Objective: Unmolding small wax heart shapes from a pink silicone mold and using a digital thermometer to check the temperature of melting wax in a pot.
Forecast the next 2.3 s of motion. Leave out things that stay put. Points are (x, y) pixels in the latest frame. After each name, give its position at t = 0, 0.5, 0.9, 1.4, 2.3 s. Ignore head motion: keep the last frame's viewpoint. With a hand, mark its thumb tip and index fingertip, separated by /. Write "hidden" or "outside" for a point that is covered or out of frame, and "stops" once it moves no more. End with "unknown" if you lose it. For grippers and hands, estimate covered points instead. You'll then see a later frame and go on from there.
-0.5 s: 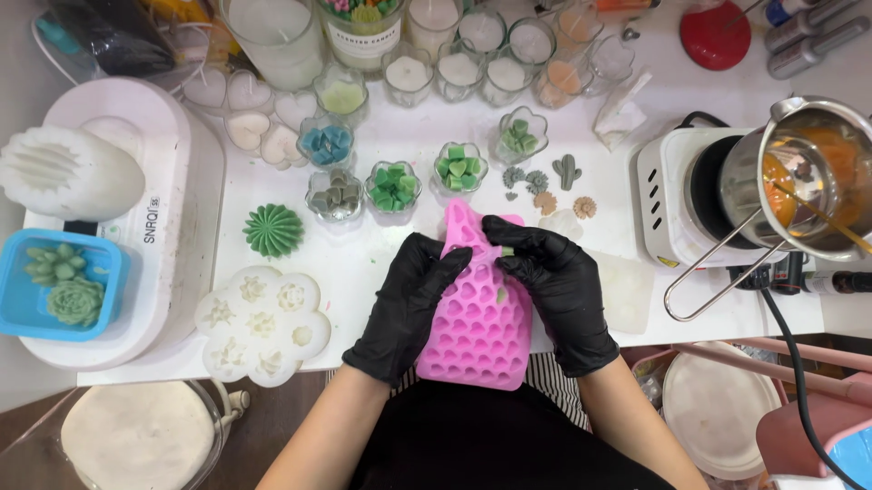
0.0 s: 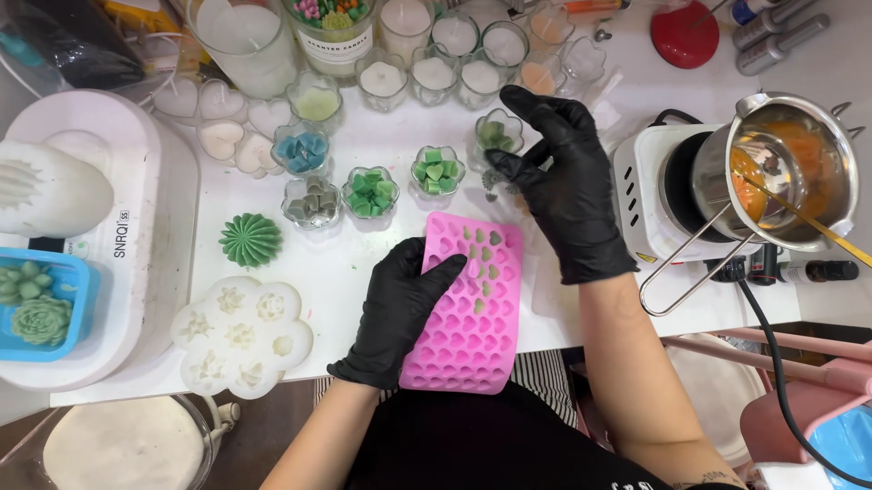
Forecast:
left hand: (458, 260)/(450, 243) (454, 248)/(442, 234) (455, 242)/(445, 233) (459, 226)/(452, 217) (448, 230)/(443, 204)
right hand: (498, 157)/(511, 102) (488, 282)/(474, 263) (491, 265)/(476, 242) (473, 245)/(491, 188) (510, 144)/(511, 98)

